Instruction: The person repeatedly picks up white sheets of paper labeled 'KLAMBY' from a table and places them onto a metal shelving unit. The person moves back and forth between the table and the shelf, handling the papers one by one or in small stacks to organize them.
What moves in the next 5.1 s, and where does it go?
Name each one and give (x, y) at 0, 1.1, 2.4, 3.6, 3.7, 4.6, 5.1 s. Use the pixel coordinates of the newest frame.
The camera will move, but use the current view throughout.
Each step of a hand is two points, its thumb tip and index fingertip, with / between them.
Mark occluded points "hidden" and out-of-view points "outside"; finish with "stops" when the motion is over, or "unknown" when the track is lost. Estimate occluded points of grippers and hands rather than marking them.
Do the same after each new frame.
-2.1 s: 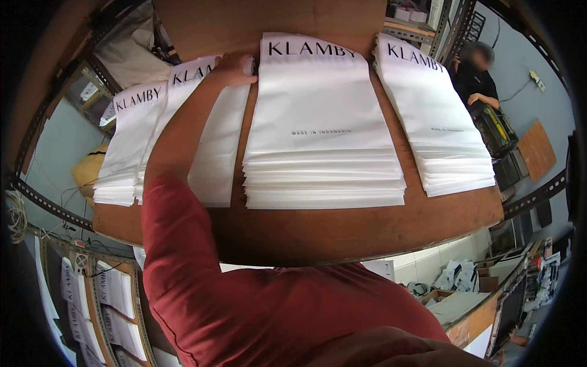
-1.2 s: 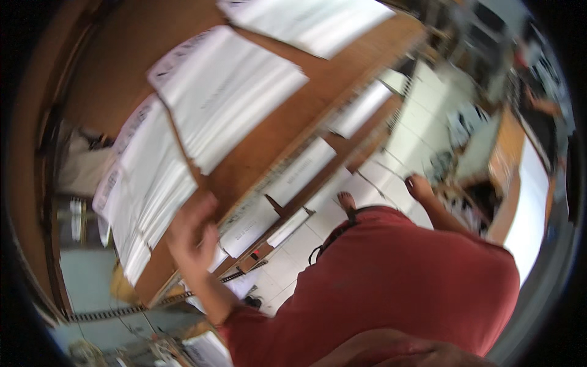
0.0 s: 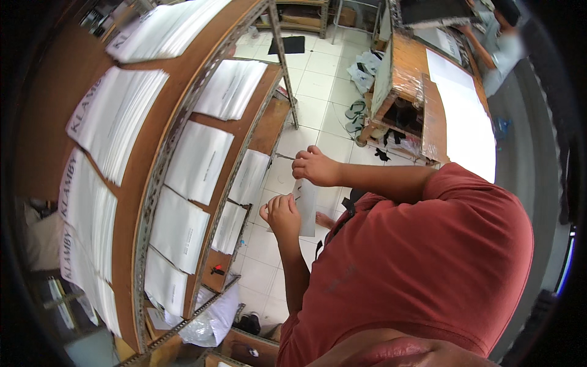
white KLAMBY printed sheet: (304, 204) (344, 118) (306, 228) (123, 305) (127, 296) (94, 244) (92, 246)
white KLAMBY printed sheet: hidden (453, 96) (395, 96) (302, 166) (302, 166) (299, 194) (291, 201)
left hand: (292, 197)/(291, 198) (336, 104)/(330, 104) (280, 257)/(275, 259) (79, 303)/(77, 303) (79, 284)/(77, 284) (58, 230)/(56, 231) (60, 221)/(61, 220)
right hand: (305, 176)/(300, 177) (442, 89)/(447, 92) (390, 55)/(390, 53) (318, 155)/(320, 153) (316, 155)/(318, 152) (309, 186)/(311, 184) (305, 193)/(308, 191)

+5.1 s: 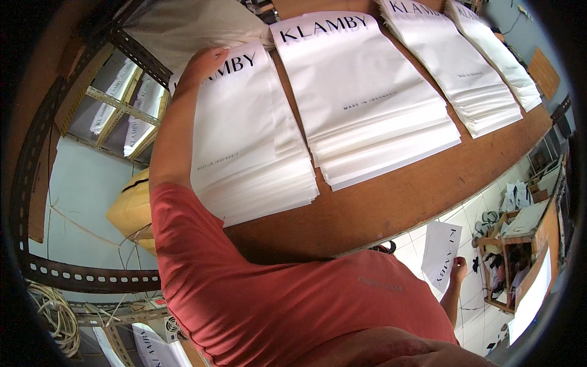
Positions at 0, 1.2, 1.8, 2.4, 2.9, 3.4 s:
white KLAMBY printed sheet: (440, 254) (445, 254) (454, 274) (505, 266) (528, 242) (542, 222)
left hand: (226, 51)/(223, 52) (176, 74)/(175, 75) (179, 128)/(172, 141) (500, 259)/(503, 252) (510, 241)/(508, 241) (520, 212)/(518, 209)
right hand: (456, 258)/(457, 258) (458, 263)/(459, 263) (468, 277)/(469, 277) (496, 266)/(496, 264) (514, 249)/(514, 247) (524, 266)/(529, 271)

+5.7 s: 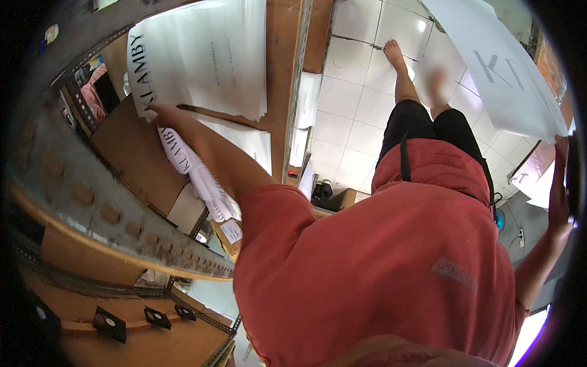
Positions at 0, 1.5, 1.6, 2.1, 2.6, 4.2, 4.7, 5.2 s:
white KLAMBY printed sheet: (197, 60) (344, 223) stops
white KLAMBY printed sheet: (500, 69) (466, 129) (461, 126) (422, 122) (386, 121) (250, 126) (215, 111) (211, 106)
left hand: (160, 97)/(174, 89) (489, 203)/(489, 196) (485, 199)/(484, 192) (438, 196)/(431, 185) (413, 212)/(406, 203) (194, 155)/(194, 158) (189, 130)/(187, 132) (186, 133)/(183, 132)
right hand: (563, 157)/(561, 139) (504, 193)/(503, 192) (501, 194)/(501, 193) (517, 164)/(530, 152) unknown

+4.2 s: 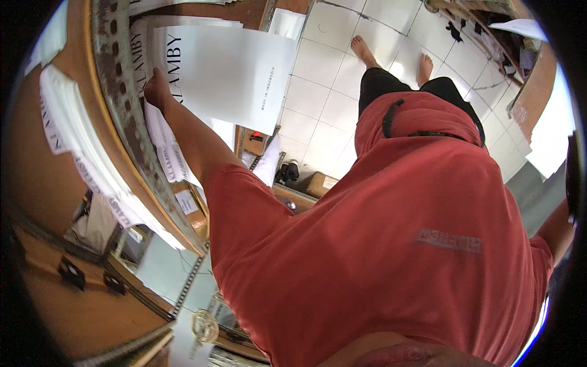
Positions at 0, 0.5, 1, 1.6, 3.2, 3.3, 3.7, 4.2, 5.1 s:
white KLAMBY printed sheet: (225, 78) (189, 58) (200, 78) stops
white KLAMBY printed sheet: hidden hidden hidden (454, 66) (369, 232) (369, 233) (390, 229) (445, 209) (448, 176)
left hand: (158, 69)/(158, 78) (162, 53)/(160, 59) (158, 50)/(156, 52) (442, 93)/(450, 78) (366, 235)/(365, 233) (367, 237)/(366, 235) (388, 230)/(389, 229) (433, 212)/(435, 211) (432, 178)/(435, 175)

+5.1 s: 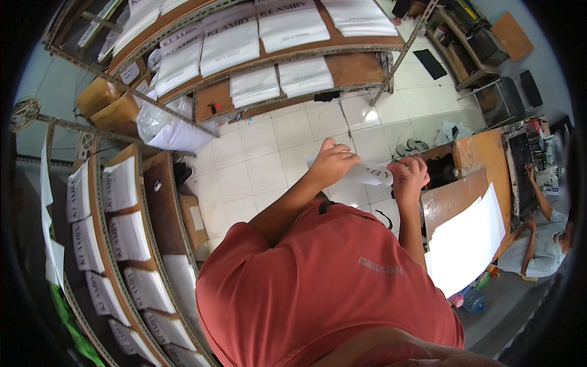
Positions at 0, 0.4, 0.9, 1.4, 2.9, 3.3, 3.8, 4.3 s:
white KLAMBY printed sheet: (365, 172) (354, 137) (390, 131) (424, 146) (406, 114) (327, 51) (279, 36) (267, 29)
left hand: (351, 166)/(357, 162) (351, 136)/(356, 134) (370, 131)/(374, 130) (404, 132)/(408, 129) (389, 110)/(391, 107) (335, 65)/(335, 62) (294, 55)/(294, 51) (257, 34)/(254, 32)
right hand: (393, 170)/(392, 167) (368, 142)/(368, 138) (397, 144)/(396, 142) (431, 152)/(431, 149) (418, 119)/(419, 114) (362, 70)/(360, 67) (320, 46)/(319, 44) (296, 40)/(302, 21)

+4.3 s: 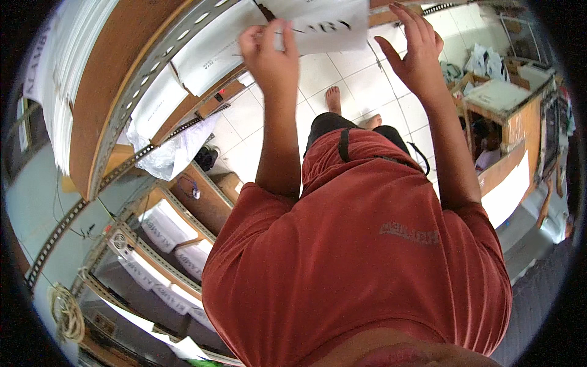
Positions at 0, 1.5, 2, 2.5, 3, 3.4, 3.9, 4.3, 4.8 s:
white KLAMBY printed sheet: (326, 26) (212, 32) (240, 29) hidden hidden hidden hidden hidden hidden
left hand: (292, 27)/(282, 24) outside (402, 110)/(407, 107) (327, 99)/(319, 96) (437, 178)/(435, 171) (418, 179)/(417, 170) (426, 206)/(425, 199) (427, 230)/(427, 224) (414, 237)/(416, 232)
right hand: (385, 42)/(393, 5) (418, 156)/(423, 151) (410, 165)/(412, 164) (373, 214)/(370, 214) (346, 226)/(340, 224) (332, 228)/(324, 225) (384, 269)/(381, 266) (358, 253)/(350, 249) (359, 265)/(356, 263)

